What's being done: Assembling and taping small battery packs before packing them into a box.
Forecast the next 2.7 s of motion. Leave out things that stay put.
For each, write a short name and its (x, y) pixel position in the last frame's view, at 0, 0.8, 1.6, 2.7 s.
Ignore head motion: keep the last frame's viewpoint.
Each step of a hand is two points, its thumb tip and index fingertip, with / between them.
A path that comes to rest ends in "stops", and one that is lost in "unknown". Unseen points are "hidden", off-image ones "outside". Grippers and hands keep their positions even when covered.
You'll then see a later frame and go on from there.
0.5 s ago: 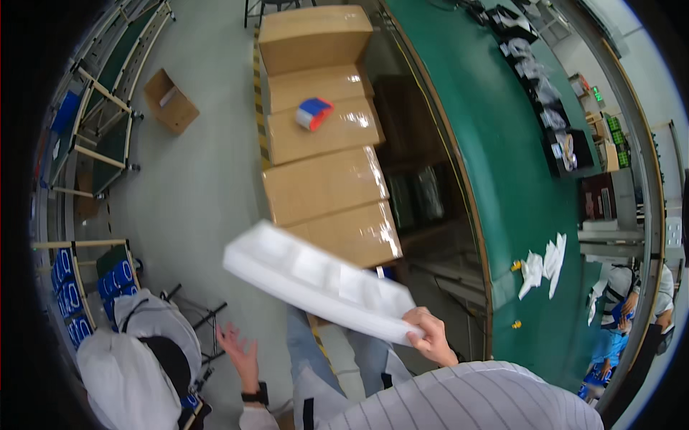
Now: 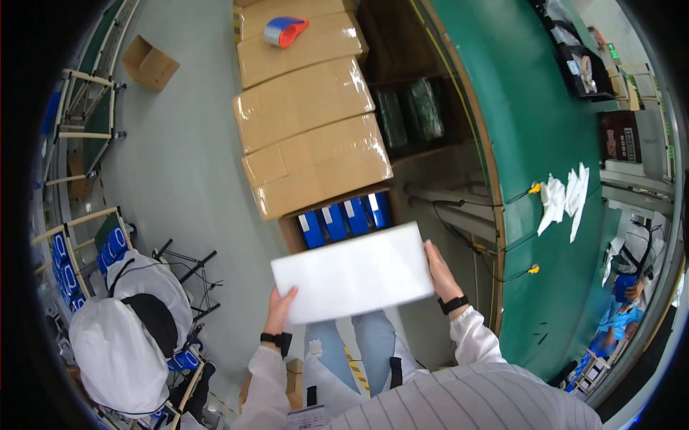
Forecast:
white foam insert: (352, 273) (342, 245) (348, 250) (343, 230)
left hand: (296, 291)/(289, 279) (304, 252)/(299, 251) (309, 257)/(306, 256) (301, 233)/(299, 237)
right hand: (423, 246)/(415, 248) (382, 222)/(383, 209) (339, 210)/(338, 209) (373, 220)/(375, 207)

